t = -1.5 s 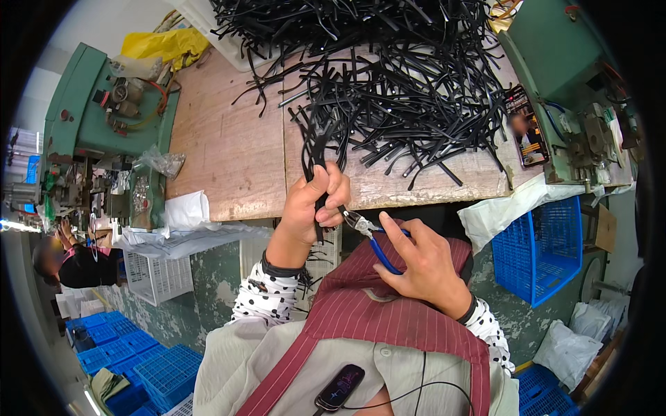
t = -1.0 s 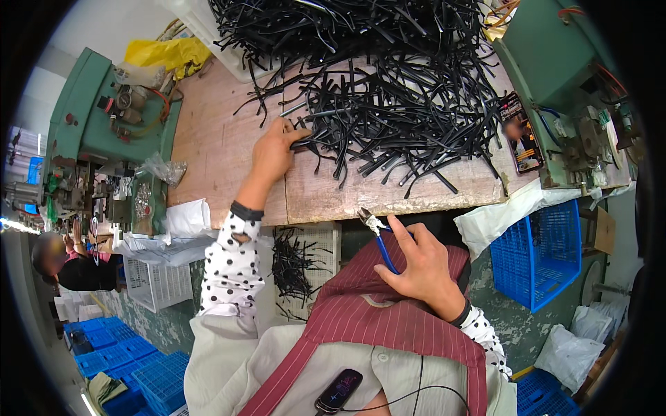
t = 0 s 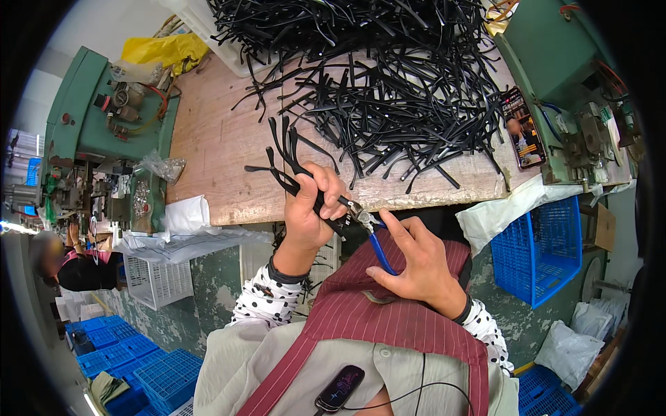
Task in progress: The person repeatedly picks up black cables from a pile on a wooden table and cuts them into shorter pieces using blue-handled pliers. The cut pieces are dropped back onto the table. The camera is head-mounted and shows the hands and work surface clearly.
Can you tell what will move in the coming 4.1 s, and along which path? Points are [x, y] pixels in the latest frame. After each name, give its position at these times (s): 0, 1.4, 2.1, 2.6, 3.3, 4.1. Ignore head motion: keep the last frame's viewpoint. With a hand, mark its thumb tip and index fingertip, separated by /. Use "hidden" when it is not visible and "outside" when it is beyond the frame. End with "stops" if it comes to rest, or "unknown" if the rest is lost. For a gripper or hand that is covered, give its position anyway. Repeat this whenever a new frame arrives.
blue-handled pliers: [371, 230] [393, 223] [387, 213] [371, 224] [374, 232] [390, 221]
bunch of black plastic strips: [299, 179] [345, 122] [301, 155] [290, 181] [318, 170] [349, 95]
left hand: [294, 173]/[319, 187] [342, 134]/[338, 125] [315, 149]/[326, 156] [305, 182]/[325, 180] [324, 160]/[337, 178] [357, 107]/[351, 104]
right hand: [373, 270]/[384, 209] [388, 257]/[404, 206] [383, 252]/[401, 196] [368, 270]/[381, 209] [383, 266]/[384, 216] [388, 260]/[404, 205]

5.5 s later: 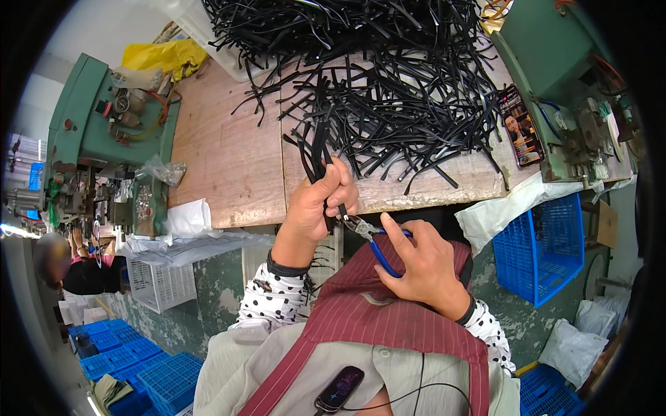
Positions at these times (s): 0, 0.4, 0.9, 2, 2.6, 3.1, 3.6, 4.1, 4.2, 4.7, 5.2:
blue-handled pliers: [370, 235] [375, 228] [390, 237] [368, 229] [370, 247] [385, 226] [388, 226] [375, 230] [372, 231] [365, 235] [364, 247]
bunch of black plastic strips: [318, 166] [311, 172] hidden [279, 190] [313, 177] [271, 164] [300, 121] [281, 184] [280, 185] [282, 201] [306, 181]
left hand: [324, 161]/[340, 179] [331, 162]/[343, 164] [402, 128]/[413, 123] [275, 194]/[308, 198] [300, 169]/[318, 199] [293, 162]/[293, 166] [316, 133]/[312, 130] [298, 178]/[301, 180] [290, 177]/[301, 184] [299, 199]/[313, 195] [306, 180]/[322, 198]
right hand: [382, 266]/[384, 215] [380, 264]/[388, 214] [392, 272]/[403, 219] [370, 274]/[377, 213] [386, 272]/[378, 226] [384, 262]/[396, 209] [387, 263]/[399, 210] [379, 267]/[386, 213] [376, 269]/[384, 213] [367, 280]/[374, 220] [382, 272]/[373, 226]

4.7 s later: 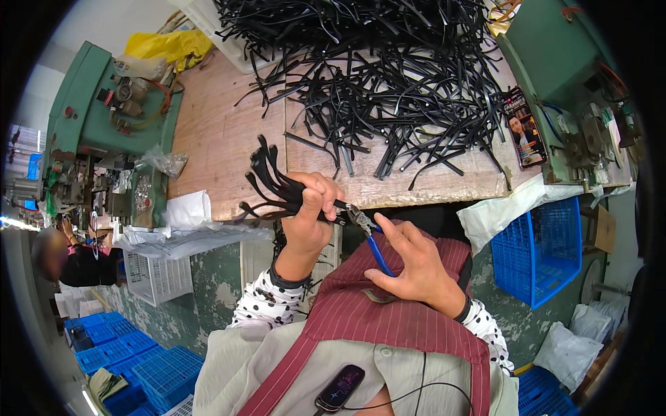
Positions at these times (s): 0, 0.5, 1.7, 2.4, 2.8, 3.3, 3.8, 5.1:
blue-handled pliers: [369, 230] [368, 242] [386, 224] [370, 229] [373, 239] [401, 214] [397, 216] [386, 220]
bunch of black plastic strips: [288, 192] [312, 173] [308, 132] [296, 186] [320, 169] [369, 145] [311, 142] [312, 162]
left hand: [306, 190]/[319, 187] [312, 171]/[328, 191] [323, 146]/[314, 140] [291, 183]/[324, 193] [308, 166]/[329, 197] [361, 153]/[369, 146] [328, 129]/[338, 139] [333, 148]/[337, 155]
right hand: [370, 275]/[379, 214] [385, 268]/[378, 221] [386, 261]/[398, 208] [372, 274]/[382, 212] [385, 271]/[383, 218] [393, 250]/[414, 198] [389, 256]/[410, 199] [384, 256]/[399, 203]

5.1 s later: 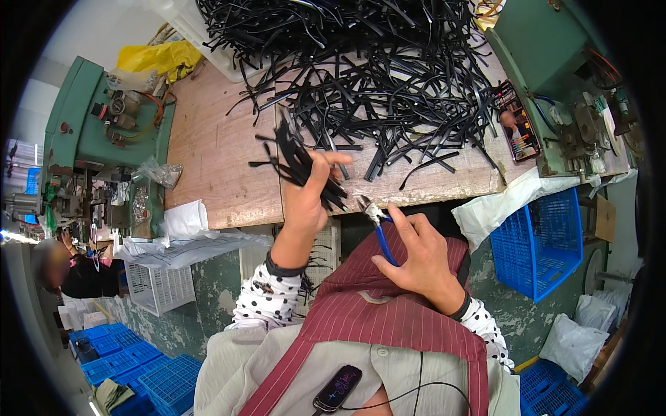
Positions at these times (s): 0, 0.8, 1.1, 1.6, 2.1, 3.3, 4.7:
bunch of black plastic strips: [301, 168] [274, 174] hidden hidden hidden hidden hidden
small bunch of black plastic strips: hidden hidden hidden [307, 163] [306, 171] [305, 120] [287, 187]
left hand: [321, 153]/[326, 160] [284, 199]/[274, 180] [253, 225]/[256, 206] [299, 169]/[294, 161] [301, 173]/[325, 177] [314, 120]/[317, 118] [277, 178]/[307, 185]
right hand: [378, 258]/[390, 204] [384, 258]/[398, 203] [375, 260]/[383, 206] [379, 261]/[389, 208] [371, 269]/[381, 208] [376, 260]/[387, 207] [371, 267]/[382, 206]

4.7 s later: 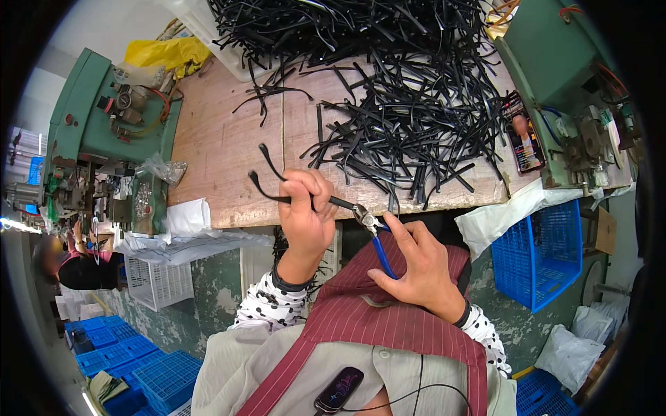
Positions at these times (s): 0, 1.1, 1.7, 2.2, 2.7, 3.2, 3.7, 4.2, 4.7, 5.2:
small bunch of black plastic strips: [293, 191] [313, 183] [307, 185] [311, 179] [316, 174] [305, 179] [321, 179] [307, 131] [279, 156] [291, 185]
left hand: [284, 182]/[314, 189] [309, 156]/[324, 184] [303, 163]/[323, 183] [332, 114]/[340, 107] [302, 148]/[323, 172] [299, 161]/[325, 184] [311, 153]/[329, 182] [302, 134]/[305, 126] [285, 159]/[294, 170] [292, 180]/[320, 188]
right hand: [374, 273]/[387, 213] [385, 272]/[382, 226] [385, 270]/[387, 225] [385, 272]/[391, 223] [379, 267]/[394, 208] [371, 273]/[385, 215] [378, 271]/[384, 218] [381, 264]/[395, 210] [377, 266]/[390, 209] [366, 276]/[380, 214]

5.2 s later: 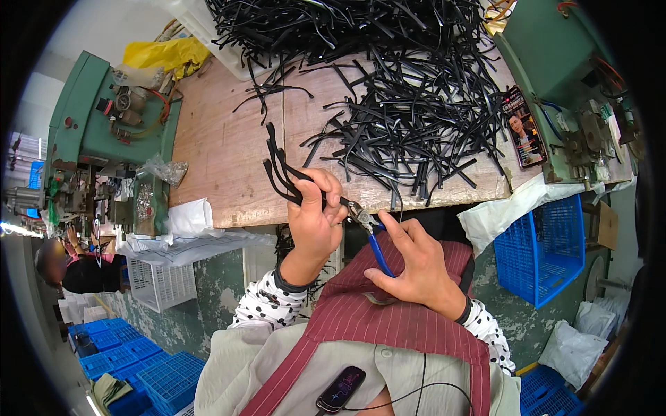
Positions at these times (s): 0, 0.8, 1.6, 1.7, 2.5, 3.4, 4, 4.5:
blue-handled pliers: [370, 229] [372, 229] [383, 223] [381, 223] [372, 237] [384, 224] [376, 227] [376, 233]
small bunch of black plastic strips: [293, 182] [308, 175] [298, 172] [297, 171] [316, 169] [325, 134] [308, 171] [325, 166]
left hand: [294, 177]/[323, 185] [310, 163]/[332, 180] [309, 164]/[320, 175] [304, 164]/[319, 176] [312, 159]/[331, 183] [330, 134]/[326, 133] [304, 170]/[333, 183] [320, 158]/[338, 181]
right hand: [370, 274]/[383, 210] [376, 268]/[384, 214] [383, 261]/[397, 205] [382, 263]/[395, 206] [380, 275]/[385, 219] [384, 264]/[398, 209] [374, 271]/[388, 211] [383, 268]/[389, 213]

